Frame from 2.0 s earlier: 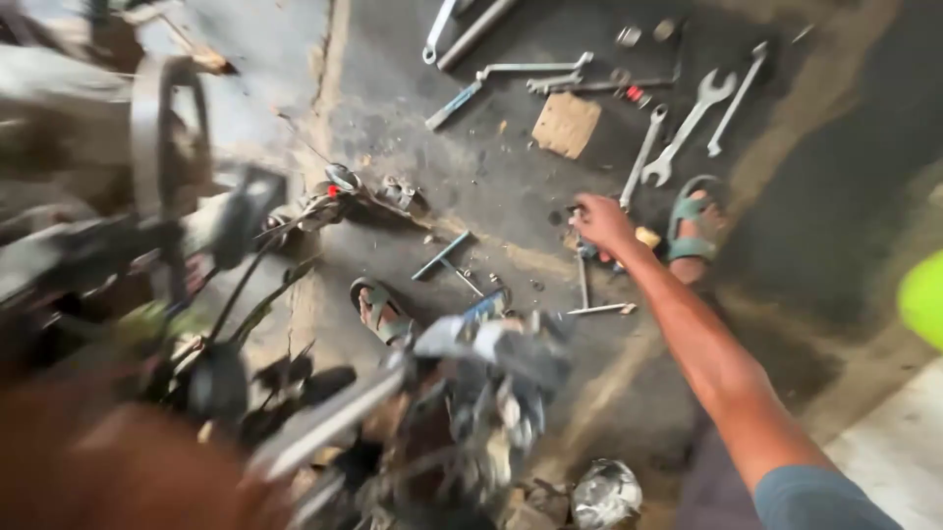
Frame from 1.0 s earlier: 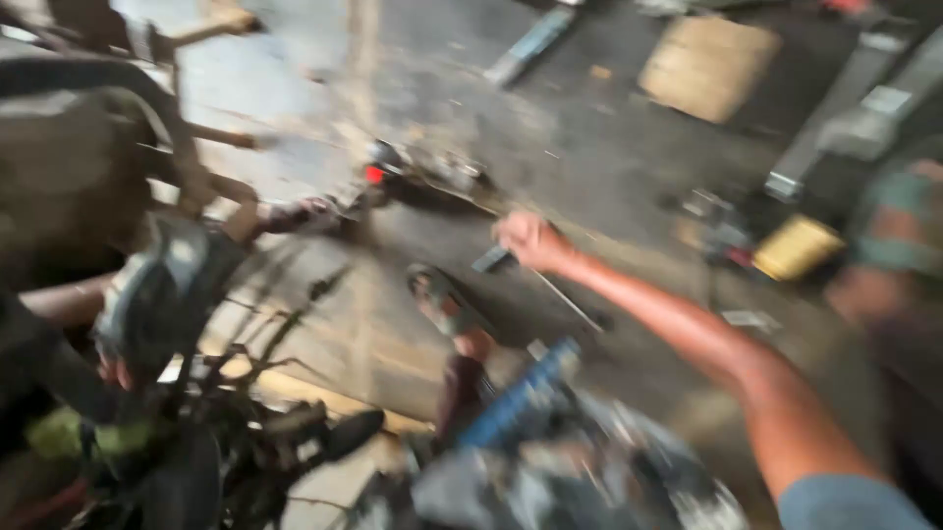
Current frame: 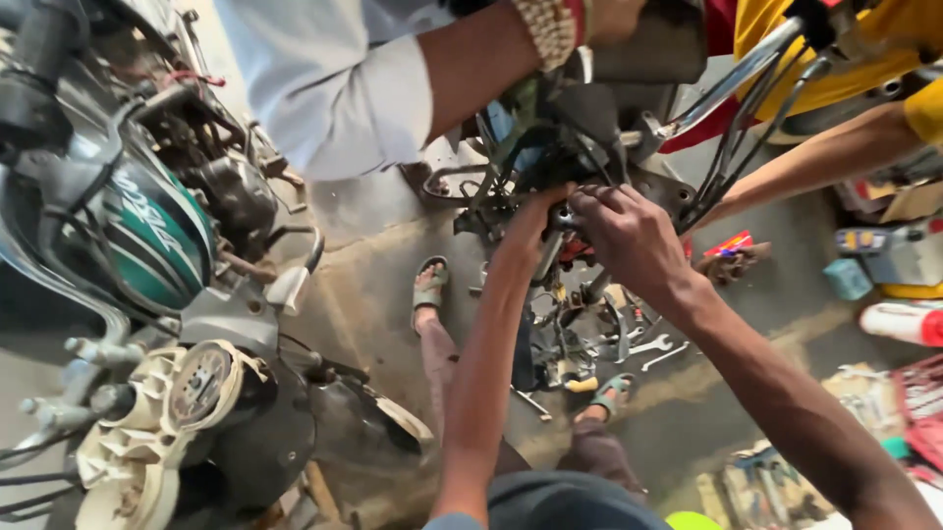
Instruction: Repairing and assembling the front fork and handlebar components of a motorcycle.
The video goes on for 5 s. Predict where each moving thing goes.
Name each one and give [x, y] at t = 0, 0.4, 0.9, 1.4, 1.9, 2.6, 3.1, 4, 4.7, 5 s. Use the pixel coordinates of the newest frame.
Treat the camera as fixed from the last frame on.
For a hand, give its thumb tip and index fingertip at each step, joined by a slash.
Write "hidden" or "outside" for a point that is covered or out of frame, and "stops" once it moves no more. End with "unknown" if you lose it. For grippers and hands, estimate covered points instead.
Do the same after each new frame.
dark metal fork top clamp plate: [641, 191] [648, 200] [652, 196] hidden hidden hidden hidden [666, 217] [694, 225] [699, 225]
silver fork cap bolt: [567, 215] hidden hidden hidden hidden hidden hidden [594, 213] hidden hidden
left hand: [565, 184]/[574, 191] [572, 190]/[583, 195] [563, 187]/[573, 196] [566, 185]/[572, 199] [567, 181]/[578, 195] [565, 184]/[575, 199] [566, 182]/[570, 194] [598, 209]/[590, 197] [633, 222]/[611, 221] [637, 225]/[617, 225]
right hand: [582, 223]/[574, 201] [572, 231]/[544, 208] [571, 214]/[560, 198] [575, 218]/[576, 210] [581, 217]/[580, 208] [574, 216]/[570, 203] [574, 212]/[584, 210] [638, 359]/[642, 321] [712, 422]/[724, 398] [700, 429]/[709, 407]

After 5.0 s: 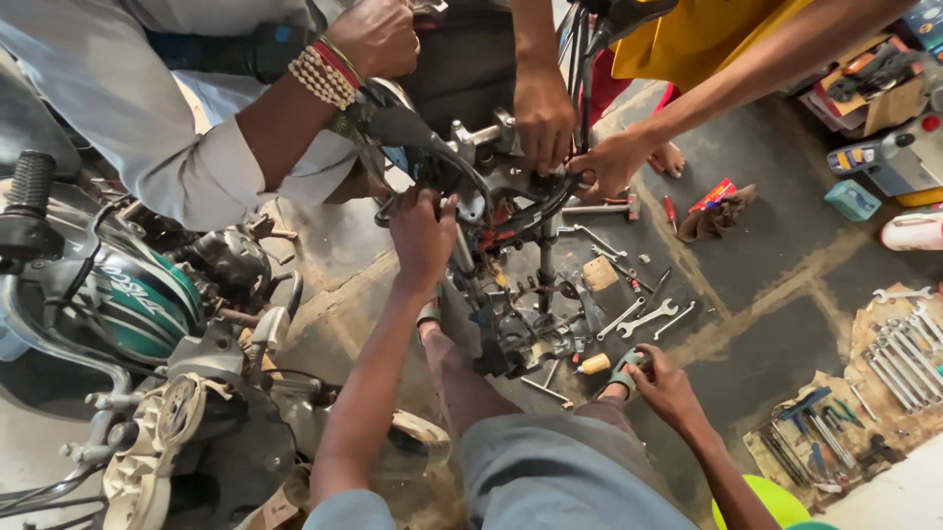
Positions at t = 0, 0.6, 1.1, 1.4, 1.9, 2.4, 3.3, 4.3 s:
chrome front fork tube: [547, 250] [547, 250] [547, 250] [547, 250] [547, 250] [547, 250] [547, 250] [552, 282]
left hand: [455, 201]/[438, 206] [509, 258]/[498, 246] [547, 200]/[542, 172] [540, 231]/[535, 213] [469, 356]/[458, 350] [437, 378]/[426, 377] [469, 339]/[459, 331] [489, 298]/[476, 281]
right hand: [631, 369]/[640, 347] [678, 421]/[679, 422] [655, 415]/[650, 413] [666, 422]/[661, 421] [654, 385]/[648, 384] [652, 389]/[648, 389] [640, 383]/[636, 383] [532, 279]/[545, 287]

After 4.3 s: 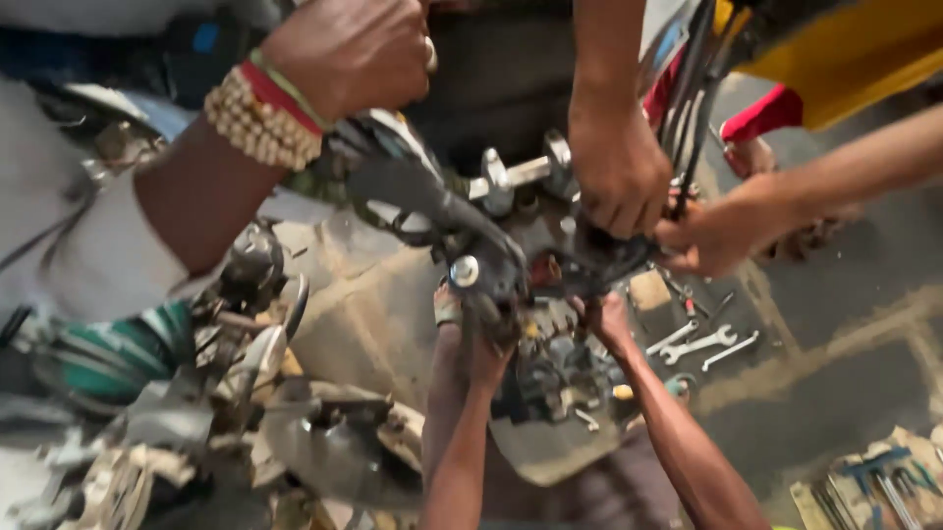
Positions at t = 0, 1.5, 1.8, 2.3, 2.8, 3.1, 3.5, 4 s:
chrome front fork tube: [594, 302] [576, 319] [594, 328] [591, 322] [587, 316] [576, 310] hidden hidden
dark metal fork top clamp plate: [533, 243] [533, 243] [533, 243] [533, 243] [533, 243] [533, 243] [512, 233] [514, 235]
left hand: [516, 326]/[502, 302] [592, 326]/[577, 310] [605, 320]/[599, 306] [588, 328]/[583, 331] [598, 328]/[588, 320] [419, 331]/[399, 309] [473, 256]/[454, 236] [462, 247]/[460, 232]
right hand: [570, 295]/[584, 305] [570, 319]/[574, 317] [572, 336]/[576, 327] [569, 348]/[569, 342] [581, 325]/[582, 310] [614, 326]/[621, 295] [542, 275]/[521, 224] [544, 274]/[517, 229]

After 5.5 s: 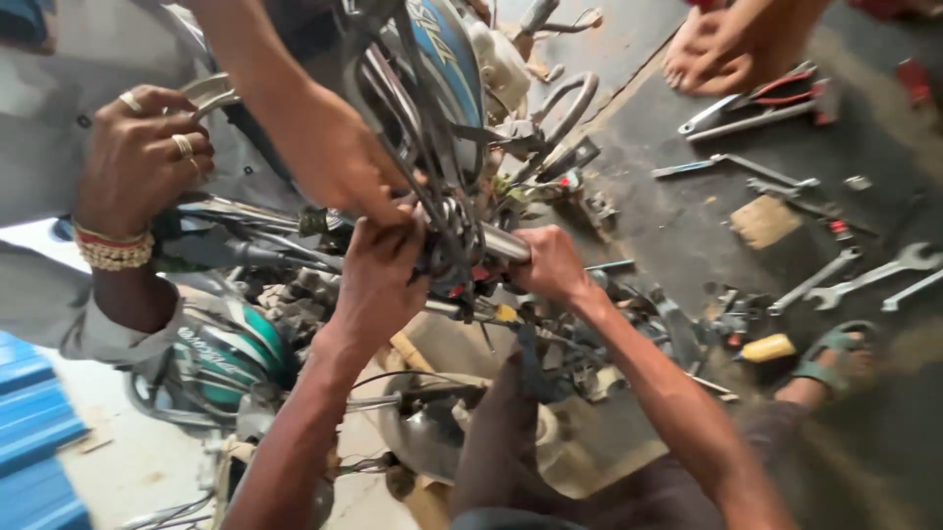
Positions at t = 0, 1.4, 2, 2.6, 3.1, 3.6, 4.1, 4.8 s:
chrome front fork tube: [504, 244] [492, 272] [487, 275] [485, 288] [518, 279] [530, 281] [532, 281] [539, 277]
dark metal fork top clamp plate: [435, 243] [361, 267] stops
left hand: [418, 271]/[421, 217] [550, 257]/[545, 280] [564, 288]/[548, 291] [551, 273]/[541, 298] [567, 274]/[559, 289] [583, 286]/[572, 297] [586, 288]/[578, 296] [522, 322]/[511, 293]
right hand: [500, 267]/[505, 258] [543, 291]/[547, 285] [536, 293]/[544, 279] [542, 307]/[550, 300] [551, 295]/[548, 277] [560, 286]/[564, 282] [561, 287]/[566, 278] [567, 279]/[574, 268]

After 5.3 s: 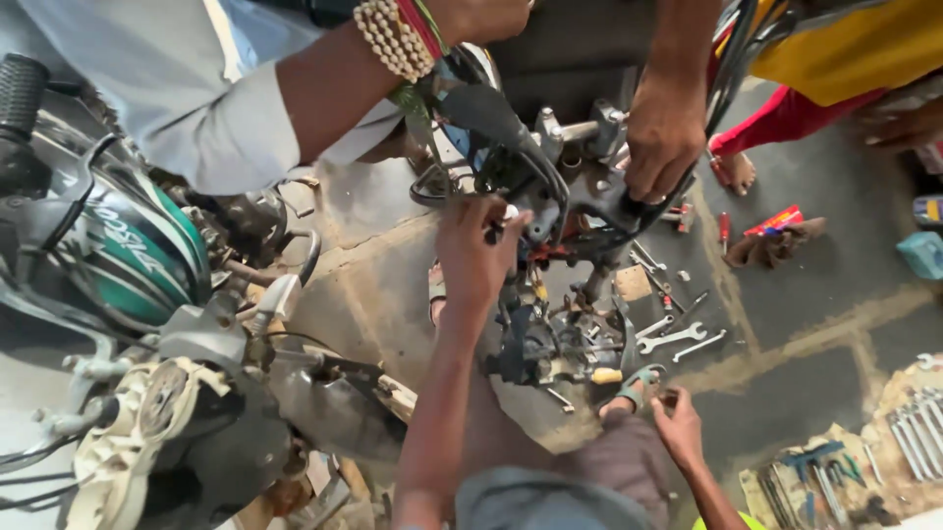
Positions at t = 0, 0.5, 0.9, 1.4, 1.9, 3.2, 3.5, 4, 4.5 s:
chrome motorcycle handlebar: [578, 131] [578, 131] [578, 131] [578, 131] [578, 131] [578, 131] [623, 158] [625, 148] [606, 128]
dark metal fork top clamp plate: [575, 194] [600, 209] [591, 209] [588, 217] [577, 197] [581, 210] [590, 217] [605, 205] [606, 171]
silver fork cap bolt: [505, 215] [518, 214] [527, 213] stops
left hand: [521, 213]/[500, 199] [537, 220]/[522, 216] [541, 257]/[526, 233] [547, 254]/[551, 205] [561, 264]/[555, 223] [650, 239]/[663, 223] [638, 288]/[618, 251] [649, 285]/[637, 248] [441, 148]/[442, 121]
right hand: [655, 395]/[669, 382] [685, 398]/[698, 392] [678, 398]/[686, 390] [609, 300]/[618, 250] [571, 250]/[598, 187] [723, 337]/[727, 325] [717, 190]/[705, 171] [675, 219]/[696, 198] [775, 97]/[736, 99]

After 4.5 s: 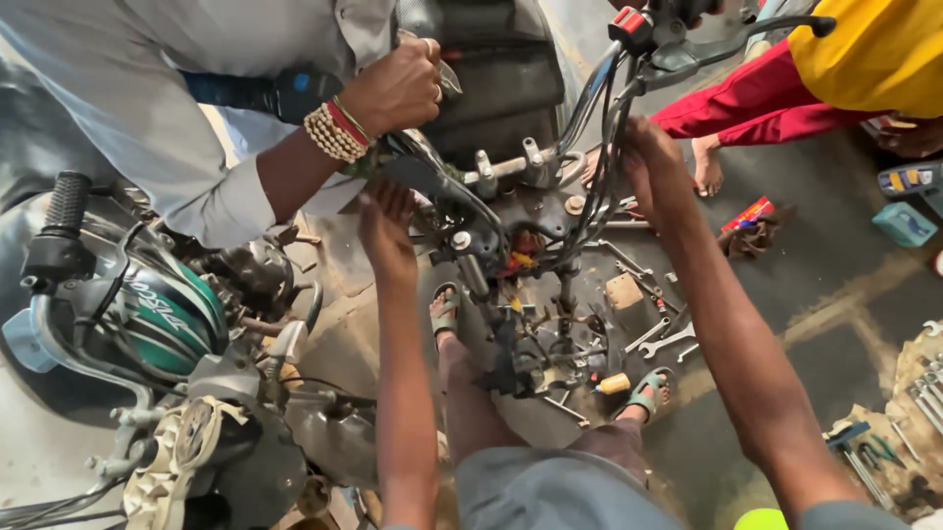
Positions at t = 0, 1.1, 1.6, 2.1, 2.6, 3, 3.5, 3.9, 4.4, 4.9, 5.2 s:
chrome motorcycle handlebar: [508, 168] [509, 179] [504, 181] [494, 168] [483, 165] [484, 161] [502, 161] [505, 154] [508, 161] [497, 178] [493, 175]
left hand: [375, 202]/[376, 179] [394, 158]/[393, 139] [400, 170]/[385, 144] [400, 136]/[387, 115] [406, 117]/[391, 111] [406, 111]/[391, 105] [404, 116]/[403, 111] [396, 117]/[398, 116] [395, 115]/[407, 116] [400, 146]/[398, 144] [401, 149]/[400, 138]
right hand: [636, 126]/[611, 130] [595, 100]/[591, 108] [591, 108]/[588, 119] [592, 78]/[584, 99] [584, 70]/[574, 93] [590, 71]/[576, 93] [591, 73]/[586, 91] [594, 77]/[586, 100] [608, 87]/[596, 111] [592, 82]/[578, 106] [600, 59]/[583, 82]

